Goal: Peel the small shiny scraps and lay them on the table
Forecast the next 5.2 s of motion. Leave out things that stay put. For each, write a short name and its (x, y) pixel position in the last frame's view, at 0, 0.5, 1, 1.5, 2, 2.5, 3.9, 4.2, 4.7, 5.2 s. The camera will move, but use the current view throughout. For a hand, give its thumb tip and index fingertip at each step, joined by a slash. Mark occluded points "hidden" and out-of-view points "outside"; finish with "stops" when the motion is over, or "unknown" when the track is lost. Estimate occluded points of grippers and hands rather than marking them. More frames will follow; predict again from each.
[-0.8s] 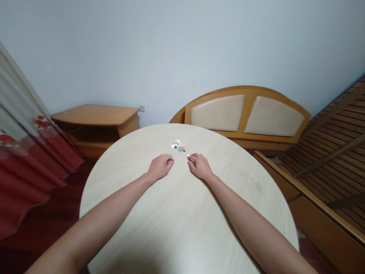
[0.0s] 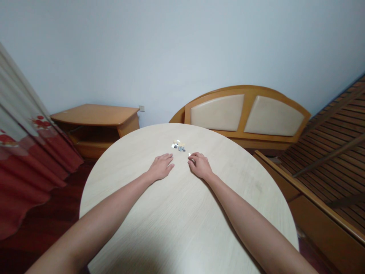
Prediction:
silver-blue scrap: (184, 150) (184, 150) (183, 152) (180, 152) (180, 165) stops
left hand: (173, 165)/(175, 159) (173, 164)/(175, 158) (173, 164)/(173, 155) (173, 164)/(173, 156) (174, 164)/(175, 160) (179, 169)/(179, 169) (177, 166)/(178, 168) (177, 165)/(178, 165) stops
right hand: (189, 161)/(188, 160) (189, 161)/(188, 155) (184, 159)/(183, 151) (184, 161)/(177, 155) (183, 168)/(179, 167) (180, 165)/(179, 165) (180, 167)/(178, 167) stops

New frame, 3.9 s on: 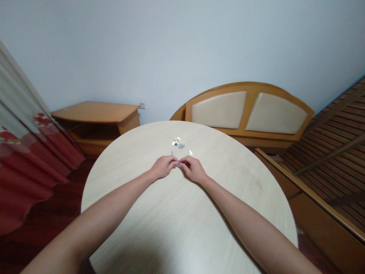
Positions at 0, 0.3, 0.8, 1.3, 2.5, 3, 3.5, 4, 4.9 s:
small dark scrap: (178, 164) (179, 163) (179, 163) (178, 162) (178, 164) (172, 163) stops
left hand: (177, 163)/(178, 165) (178, 163)/(178, 162) (179, 164)/(179, 162) (179, 164)/(180, 163) (179, 166)/(179, 164) (171, 165)/(169, 164) (170, 165)/(168, 164) (168, 165)/(169, 163) (167, 159)/(169, 161)

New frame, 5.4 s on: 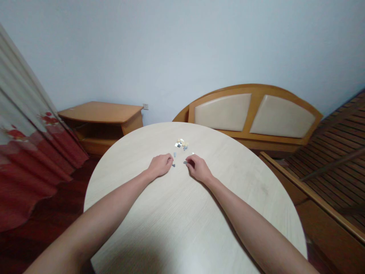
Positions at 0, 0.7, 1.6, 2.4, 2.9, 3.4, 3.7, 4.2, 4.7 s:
left hand: (171, 159)/(172, 162) (182, 164)/(182, 164) (182, 164)/(181, 162) (182, 164)/(180, 163) (182, 164)/(180, 163) stops

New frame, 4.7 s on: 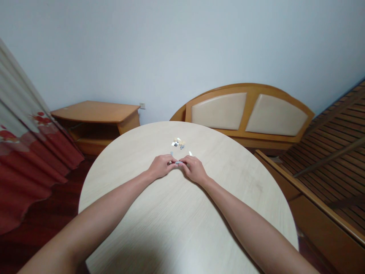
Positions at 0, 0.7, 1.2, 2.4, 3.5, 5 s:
silver-blue scrap: (177, 162) (166, 151) (167, 154) stops
silver-blue scrap: hidden (182, 147) (182, 147) (181, 148) (179, 159) (178, 163)
left hand: (179, 165)/(178, 165) (165, 155)/(164, 155) (166, 156)/(167, 156) (167, 158)/(168, 156) (166, 156)/(168, 155) (178, 164)/(177, 165)
right hand: (179, 163)/(178, 164) (182, 163)/(179, 158) (181, 164)/(179, 163) (177, 159)/(178, 153) (179, 165)/(178, 163) (180, 164)/(178, 163)

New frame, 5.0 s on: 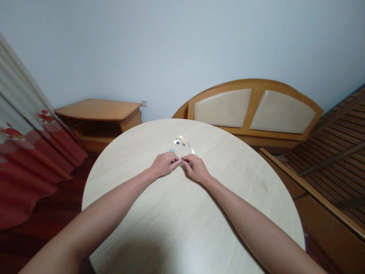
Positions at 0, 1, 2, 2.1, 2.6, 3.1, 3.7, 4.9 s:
silver-blue scrap: (181, 161) (180, 161) (181, 161) (181, 161) (180, 161) (180, 160) (181, 160) (167, 150)
left hand: (180, 162)/(179, 163) (182, 162)/(180, 163) (181, 162)/(180, 162) (181, 162)/(180, 162) (182, 162)/(180, 162) (182, 162)/(180, 162) (183, 163)/(182, 162) (166, 152)/(164, 153)

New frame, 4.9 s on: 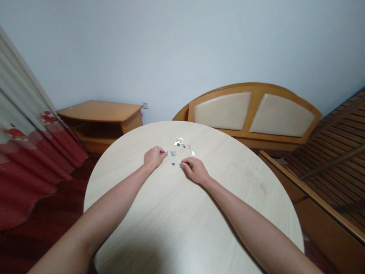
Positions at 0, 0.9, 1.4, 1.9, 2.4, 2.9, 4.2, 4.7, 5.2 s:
pale gold scrap: hidden hidden (186, 144) (198, 145) (208, 155) (196, 156) (182, 161) stops
left hand: (167, 154)/(165, 154) (167, 155)/(171, 154) (167, 155)/(171, 153) (167, 155)/(170, 153) (168, 155)/(170, 153) (172, 155)/(174, 154) (181, 163)/(180, 165) stops
right hand: (182, 163)/(181, 165) (183, 164)/(181, 164) (194, 145)/(192, 138) (200, 148)/(198, 141) (207, 158)/(207, 152) (197, 158)/(195, 155) (182, 162)/(180, 164) (184, 162)/(183, 162) (183, 163)/(182, 162)

